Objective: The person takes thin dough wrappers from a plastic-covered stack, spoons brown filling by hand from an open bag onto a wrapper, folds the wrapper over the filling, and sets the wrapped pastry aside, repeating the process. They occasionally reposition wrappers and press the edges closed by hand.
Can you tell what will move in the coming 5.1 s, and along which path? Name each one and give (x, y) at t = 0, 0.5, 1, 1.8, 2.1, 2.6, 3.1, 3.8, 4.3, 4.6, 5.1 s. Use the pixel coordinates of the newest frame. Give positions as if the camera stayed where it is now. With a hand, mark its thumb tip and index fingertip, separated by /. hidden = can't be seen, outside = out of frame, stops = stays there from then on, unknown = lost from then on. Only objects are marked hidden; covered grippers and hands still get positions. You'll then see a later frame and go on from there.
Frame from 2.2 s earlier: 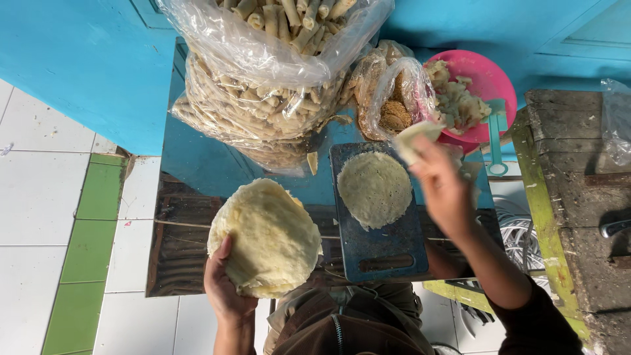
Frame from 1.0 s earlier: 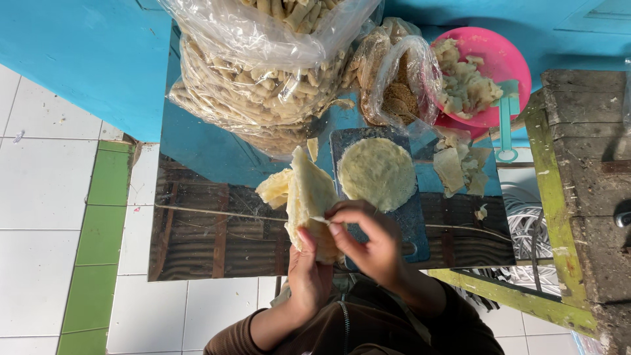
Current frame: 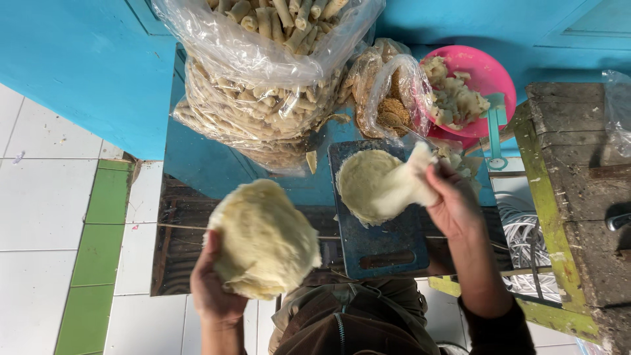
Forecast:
stack of round dough wrappers: (263, 239) (261, 228) (296, 218) (312, 214) (309, 218) (310, 206) (316, 209) (308, 208) (300, 213) (297, 208) (285, 233)
thin round dough wrapper: (404, 184) (372, 182) stops
thin round dough wrapper: hidden hidden hidden hidden hidden hidden hidden (326, 204) (332, 205) (328, 206) (380, 193)
left hand: (208, 235)/(236, 221) (212, 239)/(240, 220) (265, 239)/(290, 215) (298, 242)/(315, 221) (311, 244)/(302, 220) (316, 246)/(301, 212) (332, 255)/(297, 210) (318, 243)/(286, 204) (306, 228)/(309, 217) (309, 234)/(310, 224) (245, 226)/(259, 214)
right hand: (430, 168)/(425, 157) (374, 209)/(357, 196) (361, 227)/(358, 209) (324, 237)/(322, 226) (347, 234)/(342, 228) (335, 240)/(332, 228) (336, 238)/(337, 224) (337, 223)/(336, 215) (356, 198)/(351, 196) (335, 213)/(336, 193) (416, 180)/(410, 170)

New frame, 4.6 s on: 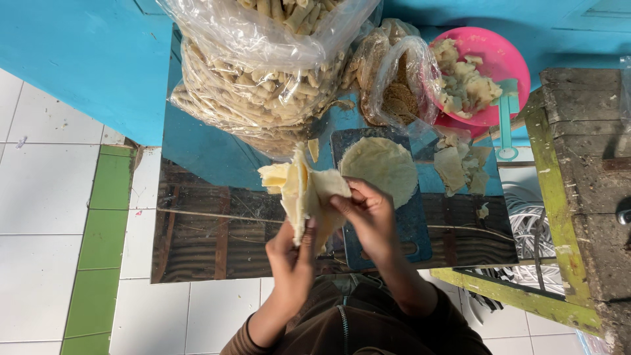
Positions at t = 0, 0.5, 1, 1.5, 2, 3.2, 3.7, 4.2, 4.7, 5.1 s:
stack of round dough wrappers: (299, 197) (286, 222) (269, 218) (283, 208) (308, 203) (304, 202) (305, 201) (296, 202) (286, 208) (300, 199)
thin round dough wrapper: (330, 195) (383, 183) (377, 169) (377, 172) (376, 173) (376, 173) (376, 173) (376, 173) (376, 173) hidden
thin round dough wrapper: hidden hidden hidden hidden hidden hidden hidden (311, 196) (344, 200) (378, 169)
left hand: (310, 223)/(311, 213) (246, 214)/(260, 203) (234, 216)/(245, 203) (246, 213)/(266, 201) (301, 227)/(316, 214) (317, 230)/(267, 196) (310, 226)/(265, 194) (298, 230)/(254, 198) (266, 222)/(229, 179) (286, 213)/(293, 193)
right hand: (337, 202)/(338, 182) (421, 169)/(415, 159) (386, 196)/(369, 178) (374, 206)/(369, 188) (319, 227)/(327, 214) (317, 215)/(330, 201) (317, 214)/(329, 205) (313, 222)/(316, 199) (348, 189)/(342, 183) (312, 212)/(308, 206)

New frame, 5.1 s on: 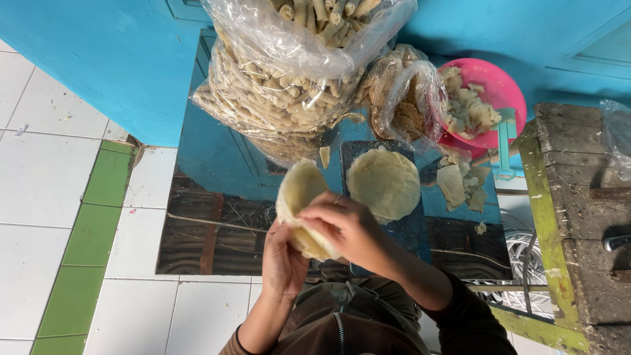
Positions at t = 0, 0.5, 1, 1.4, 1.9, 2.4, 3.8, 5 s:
stack of round dough wrappers: (305, 205) (316, 201) (311, 206) (313, 216) (310, 220) (301, 230) (293, 223) (298, 226)
thin round dough wrapper: hidden (333, 225) (326, 216) (330, 219) (344, 214) (381, 215) (378, 187) (370, 202)
left hand: (289, 218)/(297, 199) (307, 218)/(318, 199) (300, 220)/(306, 196) (305, 215)/(319, 204) (275, 206)/(304, 196) (257, 208)/(290, 204) (257, 219)/(278, 204) (240, 225)/(276, 207)
right hand: (316, 218)/(312, 211) (333, 211)/(327, 205) (342, 215)/(337, 193) (330, 214)/(330, 206) (383, 200)/(368, 196) (425, 200)/(412, 199) (375, 187)/(379, 152) (439, 152)/(414, 144)

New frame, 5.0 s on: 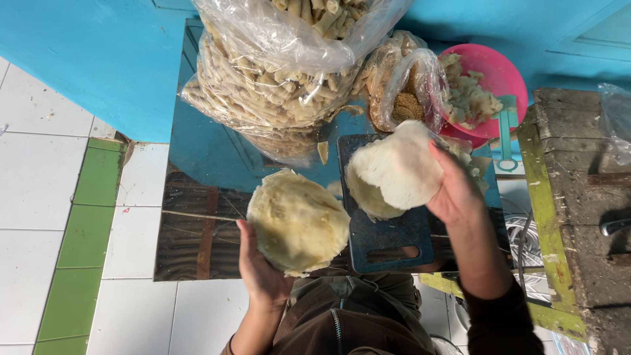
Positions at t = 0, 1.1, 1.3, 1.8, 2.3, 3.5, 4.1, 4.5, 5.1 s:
stack of round dough wrappers: (297, 222) (316, 240) (315, 228) (297, 234) (312, 187) (314, 184) (316, 183) (314, 180) (322, 172)
thin round dough wrapper: hidden (354, 238) (360, 223) (353, 193) (385, 177) stops
left hand: (238, 224)/(273, 203) (252, 202)/(303, 200) (259, 207)/(297, 200) (249, 223)/(279, 210) (285, 199)/(309, 179) (291, 205)/(315, 182) (287, 203)/(315, 180) (294, 204)/(313, 179) (339, 209)/(300, 168)
right hand: (437, 142)/(412, 134) (369, 200)/(341, 185) (357, 196)/(339, 185) (356, 184)/(359, 152) (325, 223)/(325, 213) (335, 222)/(332, 210) (347, 225)/(346, 215) (337, 224)/(337, 214) (343, 188)/(340, 189)

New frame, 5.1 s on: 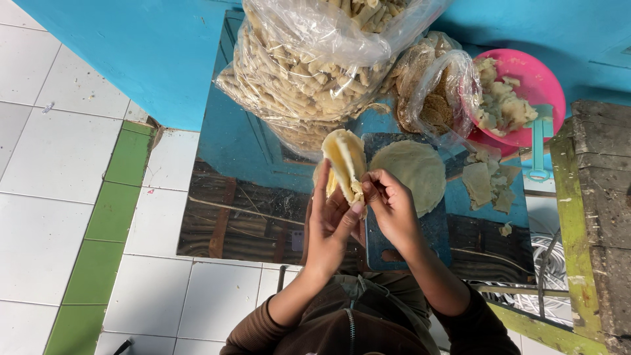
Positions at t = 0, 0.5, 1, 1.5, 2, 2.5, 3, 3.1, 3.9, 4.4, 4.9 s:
stack of round dough wrappers: (343, 168) (336, 175) (338, 174) (336, 174) (333, 169) (332, 184) (325, 196) (326, 195) (316, 193) (317, 201) (321, 173)
left hand: (357, 205)/(322, 161) (340, 202)/(312, 180) (345, 210)/(317, 200) (340, 207)/(312, 199) (338, 195)/(311, 190) (315, 200)/(301, 192) (306, 195)/(323, 188) (310, 202)/(324, 191) (316, 200)/(322, 192) (304, 223)/(315, 189) (318, 197)/(315, 176)
right hand: (362, 186)/(359, 187) (354, 202)/(353, 196) (358, 204)/(358, 196) (357, 203)/(350, 199) (356, 195)/(346, 192) (351, 203)/(347, 190) (345, 210)/(348, 191) (346, 209)/(348, 186) (348, 198)/(350, 185) (349, 192)/(349, 174) (349, 192)/(351, 181)

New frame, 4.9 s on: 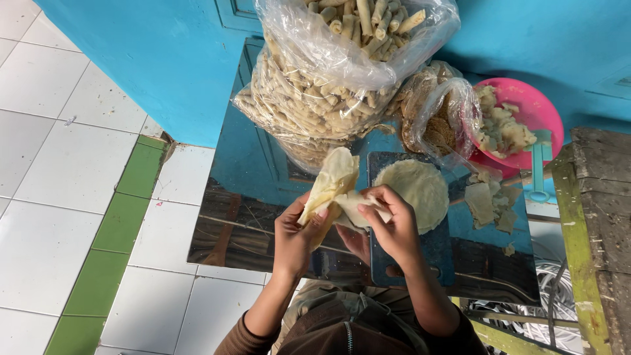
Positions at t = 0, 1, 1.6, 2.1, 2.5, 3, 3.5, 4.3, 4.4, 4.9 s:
stack of round dough wrappers: (328, 189) (314, 209) (286, 210) (308, 214) (327, 215) (326, 216) (339, 218) (327, 217) (324, 217) (321, 215)
thin round dough wrapper: (359, 208) (391, 205) (405, 194) (410, 194) stops
left hand: (324, 212)/(322, 192) (281, 197)/(295, 183) (250, 207)/(263, 190) (277, 218)/(282, 197) (326, 240)/(318, 209) (321, 215)/(322, 208) (343, 229)/(336, 224) (327, 228)/(302, 210) (324, 228)/(299, 210) (314, 223)/(290, 200)
right hand: (355, 208)/(357, 198) (422, 208)/(414, 203) (418, 210)/(400, 193) (399, 231)/(395, 207) (346, 233)/(352, 203) (348, 228)/(363, 218) (363, 235)/(365, 226) (382, 220)/(373, 212) (387, 217)/(375, 208) (380, 217)/(385, 189)

